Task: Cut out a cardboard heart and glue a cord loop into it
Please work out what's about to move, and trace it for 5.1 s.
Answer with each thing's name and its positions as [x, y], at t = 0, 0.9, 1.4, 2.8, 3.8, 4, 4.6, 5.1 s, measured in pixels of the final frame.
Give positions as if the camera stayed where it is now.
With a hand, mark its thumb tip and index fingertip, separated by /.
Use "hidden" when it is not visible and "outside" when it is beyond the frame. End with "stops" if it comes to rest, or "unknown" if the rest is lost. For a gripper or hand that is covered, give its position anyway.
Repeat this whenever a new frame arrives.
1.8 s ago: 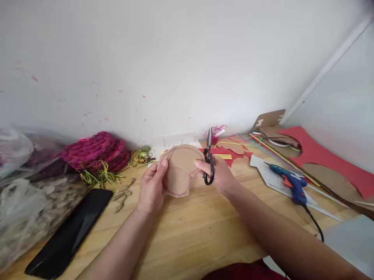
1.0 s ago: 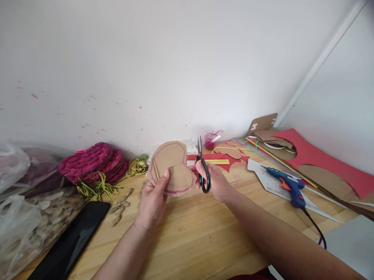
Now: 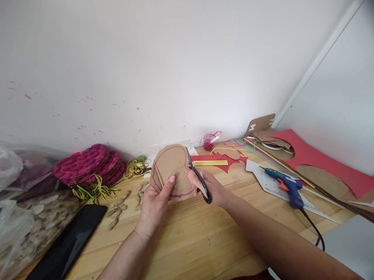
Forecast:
left hand: [174, 176]/[169, 162] [174, 176]/[173, 165] [174, 175]/[172, 164] [174, 176]/[168, 162] [176, 180]/[175, 167] [175, 180]/[174, 168] [171, 179]/[168, 166] [165, 177]/[163, 166]
right hand: [187, 174]/[193, 185] [187, 174]/[193, 184] [186, 175]/[193, 185] [185, 177]/[195, 187] [189, 172]/[199, 183] [191, 170]/[199, 186] stops

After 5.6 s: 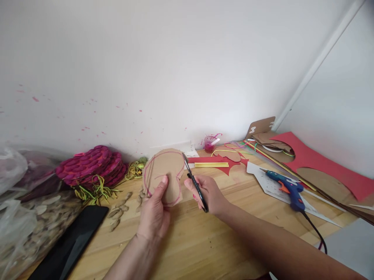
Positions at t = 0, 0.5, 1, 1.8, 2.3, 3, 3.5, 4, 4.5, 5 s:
cardboard heart with pink outline: [165, 174] [168, 175] [165, 173] [161, 171] [157, 172] [160, 177] [160, 178] [158, 178] [156, 179] [163, 184]
black-handled scissors: [195, 182] [200, 179] [200, 179] [198, 181] [196, 182] [199, 183] [199, 182] [198, 183] [196, 185] [202, 185]
left hand: [165, 176]/[161, 170] [173, 178]/[168, 170] [171, 178]/[166, 169] [166, 176]/[162, 167] [163, 176]/[160, 170] [163, 181]/[160, 171] [162, 182]/[159, 171] [160, 183]/[158, 172] [157, 183]/[157, 172] [164, 190]/[166, 177]
right hand: [183, 182]/[197, 191] [190, 175]/[199, 189] [188, 178]/[202, 188] [186, 179]/[201, 190] [185, 181]/[198, 192] [186, 184]/[198, 193] [186, 184]/[201, 192] [185, 184]/[202, 194] [184, 188]/[201, 194] [188, 188]/[200, 194]

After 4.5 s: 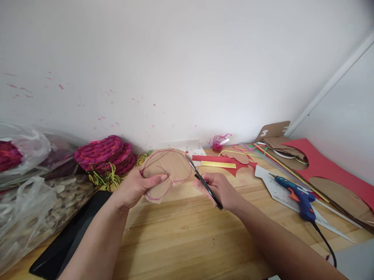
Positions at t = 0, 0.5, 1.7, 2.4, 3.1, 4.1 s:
cardboard heart with pink outline: [165, 173] [171, 178] [169, 179] stops
left hand: [166, 176]/[166, 165] [172, 183]/[174, 172] [171, 184]/[174, 173] [169, 185]/[172, 171] [169, 169]/[167, 166] [166, 166]/[167, 165]

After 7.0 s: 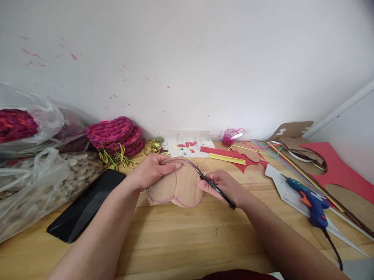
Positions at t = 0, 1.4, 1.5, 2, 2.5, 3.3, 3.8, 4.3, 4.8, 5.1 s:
cardboard heart with pink outline: [175, 182] [176, 189] [176, 189] [175, 188] [175, 187] [183, 162] [182, 166] stops
black-handled scissors: [212, 184] [211, 187] [211, 187] [211, 186] [210, 186] [213, 173] [213, 175] stops
left hand: [182, 166]/[179, 169] [185, 173]/[187, 172] [185, 174]/[186, 172] [181, 173]/[179, 170] [184, 172]/[181, 175] [181, 154]/[183, 151] [189, 159]/[183, 153] stops
right hand: [197, 186]/[216, 189] [197, 193]/[212, 192] [197, 193]/[213, 192] [197, 191]/[216, 191] [195, 191]/[215, 191] [199, 170]/[210, 181] [199, 172]/[207, 183] stops

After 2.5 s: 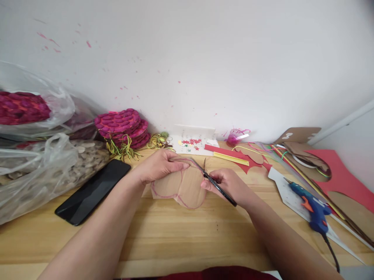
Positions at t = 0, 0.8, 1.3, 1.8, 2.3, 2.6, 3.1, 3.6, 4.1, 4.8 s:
cardboard heart with pink outline: [179, 181] [189, 158] [187, 161] [186, 160] [185, 161] [185, 161] [185, 161] [184, 161] [183, 160] [182, 159]
black-handled scissors: [214, 183] [218, 171] [218, 173] stops
left hand: [189, 167]/[185, 170] [188, 149]/[188, 147] [195, 155]/[189, 149] [197, 154]/[188, 146] [194, 154]/[187, 146] stops
right hand: [199, 187]/[218, 189] [203, 167]/[213, 179] [204, 168]/[211, 180] [202, 171]/[211, 181] [202, 170]/[210, 181] [203, 170]/[210, 181] [204, 171]/[214, 183] [205, 170]/[217, 183] [206, 168]/[218, 183] [204, 172]/[218, 184]

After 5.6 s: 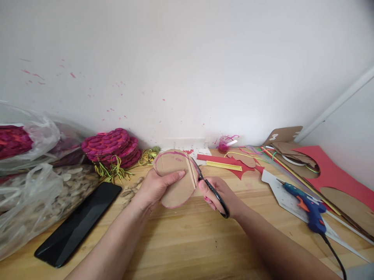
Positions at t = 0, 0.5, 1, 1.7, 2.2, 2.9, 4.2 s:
cardboard heart with pink outline: [176, 177] [176, 177] [173, 177] [173, 181] [175, 183] [173, 183] [174, 190]
left hand: [185, 172]/[180, 164] [185, 172]/[181, 164] [183, 172]/[180, 164] [182, 179]/[180, 170] [185, 181]/[183, 172] [182, 182]/[181, 172] [185, 192]/[186, 170]
right hand: [197, 183]/[209, 194] [197, 182]/[211, 193] [196, 182]/[210, 194] [194, 192]/[209, 200] [195, 186]/[211, 200] [194, 189]/[211, 200] [194, 190]/[212, 198]

